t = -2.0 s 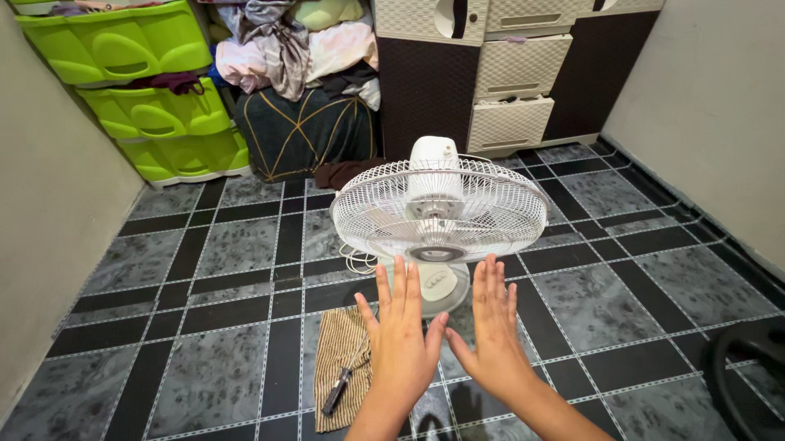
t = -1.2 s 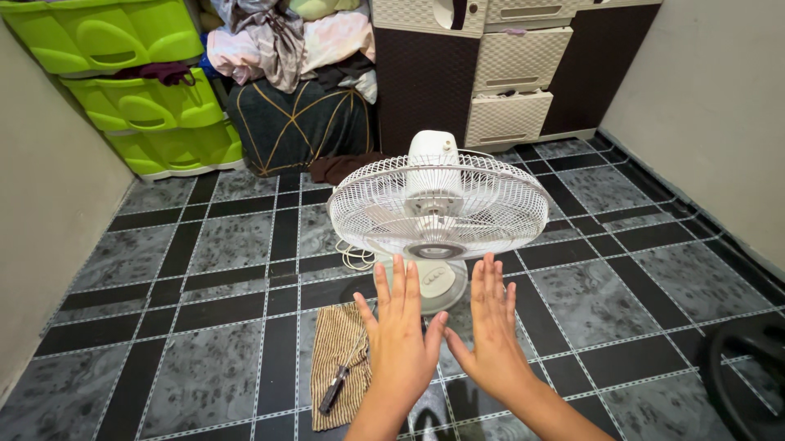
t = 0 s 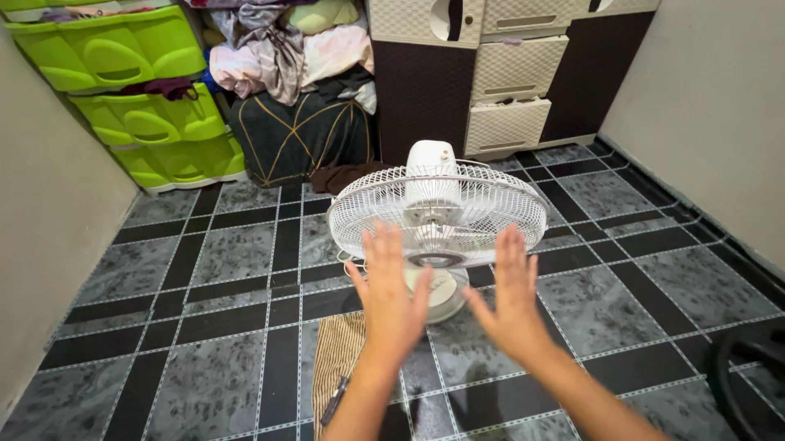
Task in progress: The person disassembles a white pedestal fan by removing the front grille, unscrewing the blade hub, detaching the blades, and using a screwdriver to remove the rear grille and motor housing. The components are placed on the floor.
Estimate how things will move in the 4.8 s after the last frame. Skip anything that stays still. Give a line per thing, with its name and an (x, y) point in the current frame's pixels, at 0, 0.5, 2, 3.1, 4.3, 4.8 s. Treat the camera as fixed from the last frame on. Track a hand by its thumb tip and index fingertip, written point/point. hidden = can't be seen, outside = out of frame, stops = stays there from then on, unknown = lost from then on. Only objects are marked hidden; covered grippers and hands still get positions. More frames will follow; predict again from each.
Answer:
white wire front grille: (437, 246) (440, 239) (422, 227) (417, 234) (434, 233) (445, 243)
left hand: (430, 274)/(392, 229) (345, 198)/(328, 186) (543, 196)/(527, 186) (534, 194)/(506, 180) (500, 168)/(512, 145) (332, 197)/(332, 189)
right hand: (466, 291)/(507, 234) (561, 208)/(568, 203) (549, 234)/(540, 254) (545, 234)/(537, 263) (504, 197)/(530, 152) (409, 221)/(424, 162)

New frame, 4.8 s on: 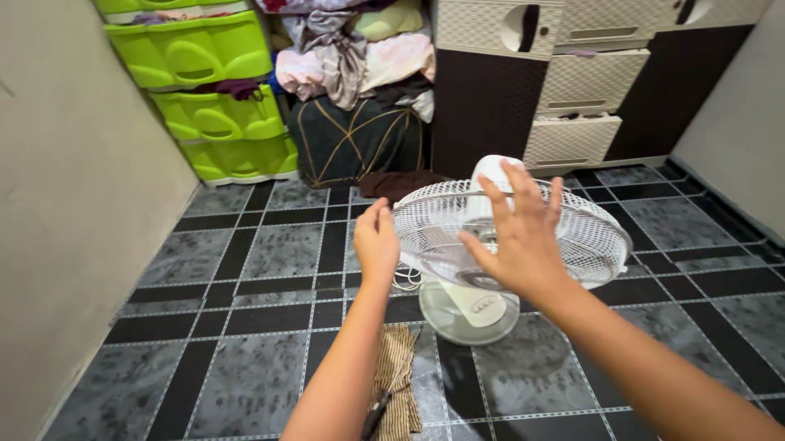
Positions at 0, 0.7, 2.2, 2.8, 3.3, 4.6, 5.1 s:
white pedestal fan: (488, 225) (487, 224) (500, 231) (493, 224) (495, 207) (490, 203) (487, 202)
white wire front grille: (497, 265) (496, 260) (508, 271) (500, 262) (505, 248) (515, 237) (513, 240)
left hand: (383, 207)/(383, 199) (414, 201)/(401, 205) (416, 284)/(419, 284) (426, 266)/(448, 262) (429, 284)/(449, 281) (402, 270)/(416, 284) (397, 265)/(411, 278)
right hand: (462, 238)/(483, 180) (452, 236)/(465, 185) (474, 259)/(491, 198) (477, 243)/(489, 190) (474, 211)/(482, 143) (488, 201)/(495, 130) (487, 204)/(501, 131)

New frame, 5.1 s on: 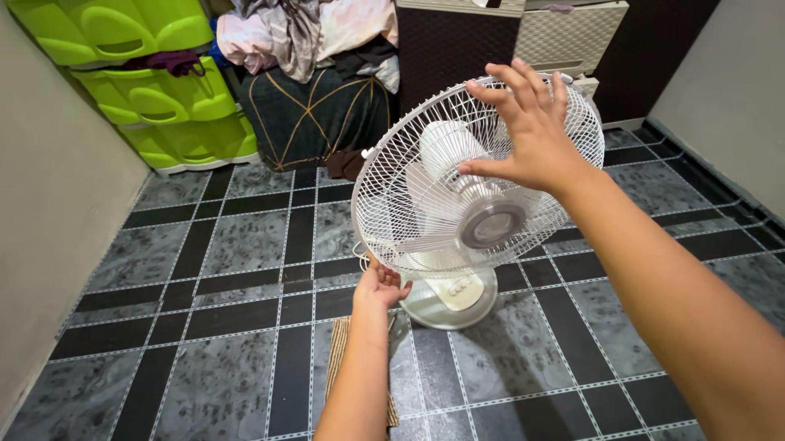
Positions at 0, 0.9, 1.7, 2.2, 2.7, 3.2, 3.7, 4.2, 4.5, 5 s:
white pedestal fan: (461, 176) (466, 175) (466, 178) (480, 177) (485, 181) (457, 180) (474, 183) (445, 198) (437, 189) (447, 184)
white wire front grille: (491, 217) (494, 220) (492, 225) (505, 221) (499, 229) (457, 226) (465, 229) (436, 245) (425, 236) (434, 230)
left hand: (368, 250)/(383, 263) (394, 235)/(393, 251) (366, 242)/(352, 235) (499, 149)/(473, 103) (489, 141)/(451, 94) (455, 142)/(468, 88) (535, 161)/(515, 107) (456, 234)/(388, 239) (485, 241)/(410, 245) (498, 232)/(420, 238)
right hand: (460, 179)/(473, 90) (459, 190)/(469, 105) (448, 202)/(454, 122) (479, 181)/(483, 103) (637, 216)/(649, 211) (521, 267)/(506, 269) (506, 260)/(495, 265) (509, 253)/(495, 252) (501, 261)/(488, 258) (496, 261)/(488, 257)

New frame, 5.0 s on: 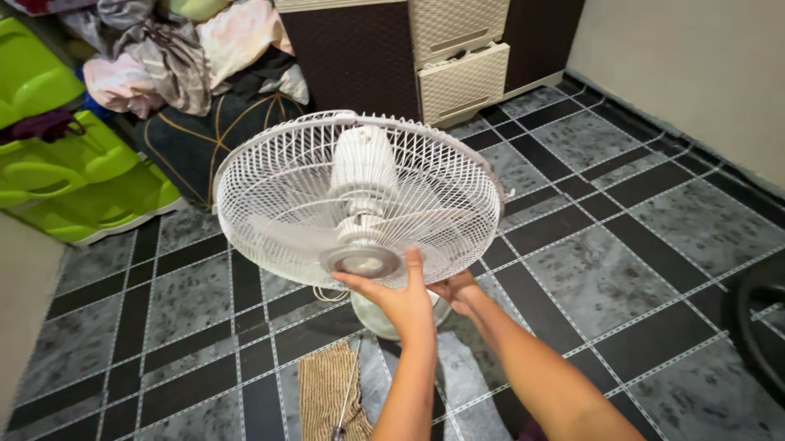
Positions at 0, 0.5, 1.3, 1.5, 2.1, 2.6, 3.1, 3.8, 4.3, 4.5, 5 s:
white wire front grille: (361, 252) (355, 259) (345, 280) (347, 286) (308, 342) (279, 437) outside outside outside (166, 439) outside
left hand: (414, 249)/(335, 274) (404, 257)/(334, 278) (387, 293)/(307, 281) (383, 304)/(307, 290) (294, 381)/(273, 356) outside/(278, 424) outside outside outside outside (318, 395)/(284, 379)
right hand: (440, 262)/(431, 259) (441, 275)/(437, 262) (463, 259)/(448, 260) (458, 260)/(446, 266) (459, 277)/(440, 278) (442, 332)/(431, 304) (372, 370)/(364, 330) (294, 421)/(291, 389) (314, 412)/(315, 369) (341, 392)/(339, 351) (412, 327)/(420, 310)

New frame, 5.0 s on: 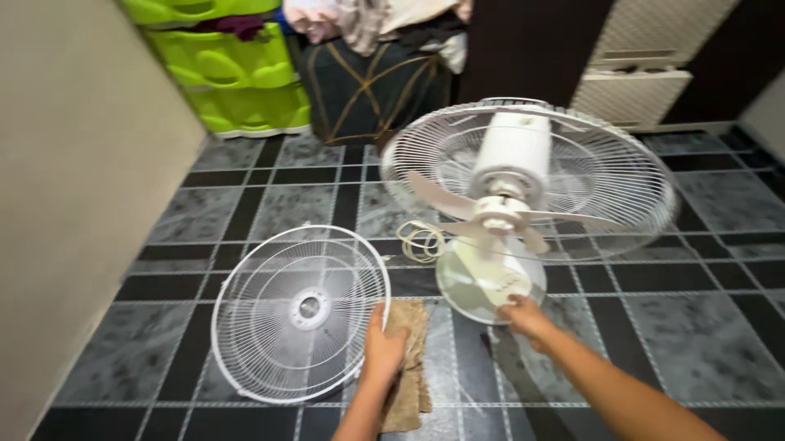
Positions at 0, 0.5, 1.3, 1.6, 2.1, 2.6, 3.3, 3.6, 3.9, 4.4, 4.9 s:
white pedestal fan: (508, 183) (508, 183) (516, 208) (528, 216) (516, 220) (522, 215) (520, 216) (524, 215) (518, 218) (526, 217) (537, 223)
white three-blade fan propeller: (499, 212) (499, 212) (503, 238) (516, 247) (502, 249) (503, 246) (501, 244) (502, 244) (499, 247) (503, 244) (512, 250)
white blade hub cap: (498, 224) (498, 224) (504, 257) (510, 263) (495, 263) (496, 260) (499, 261) (495, 258) (492, 264) (498, 260) (505, 264)
left hand: (407, 327)/(380, 303) (459, 251)/(431, 221) (516, 269)/(486, 255) (524, 272)/(494, 259) (513, 266)/(482, 255) (499, 257)/(481, 253) (512, 265)/(490, 251) (513, 267)/(500, 253) (508, 269)/(481, 262) (514, 267)/(488, 252) (506, 289)/(522, 266)
right hand: (498, 308)/(507, 296) (593, 256)/(589, 232) (631, 293)/(617, 264) (666, 298)/(735, 259) (544, 259)/(538, 248) (546, 267)/(540, 257) (555, 265)/(545, 255) (555, 262)/(547, 254) (552, 263)/(545, 255) (559, 270)/(546, 258) (559, 265)/(548, 256)

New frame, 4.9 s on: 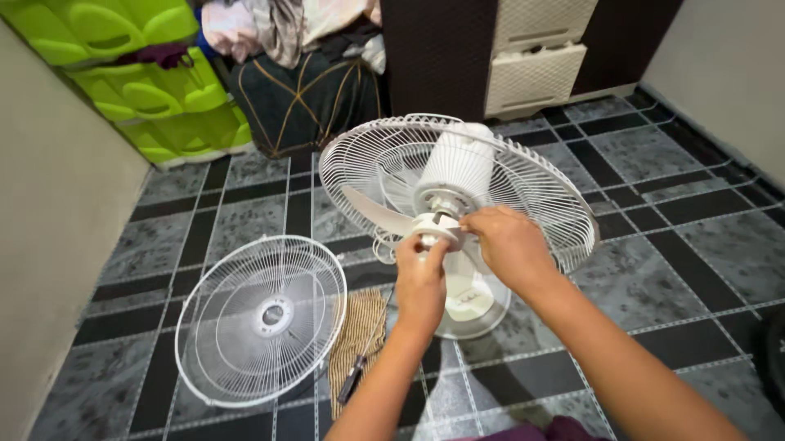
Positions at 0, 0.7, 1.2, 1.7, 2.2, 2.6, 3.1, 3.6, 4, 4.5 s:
white three-blade fan propeller: (435, 227) (467, 222) (464, 225) (464, 225) (465, 228) (461, 228) stops
white blade hub cap: (430, 240) (471, 237) (471, 237) (469, 238) (466, 243) stops
left hand: (437, 263)/(446, 239) (443, 253)/(422, 236) (457, 242)/(441, 244) (449, 250)/(439, 239) (451, 252)/(438, 217) (450, 259)/(432, 227) (445, 261)/(429, 231) stops
right hand: (475, 232)/(465, 226) (516, 210)/(510, 205) (474, 257)/(496, 251) (455, 242)/(482, 236) (467, 245)/(475, 247) (484, 247)/(466, 252) (483, 262)/(485, 254) (455, 294)/(459, 282) (461, 284)/(489, 250) (460, 284)/(480, 255)

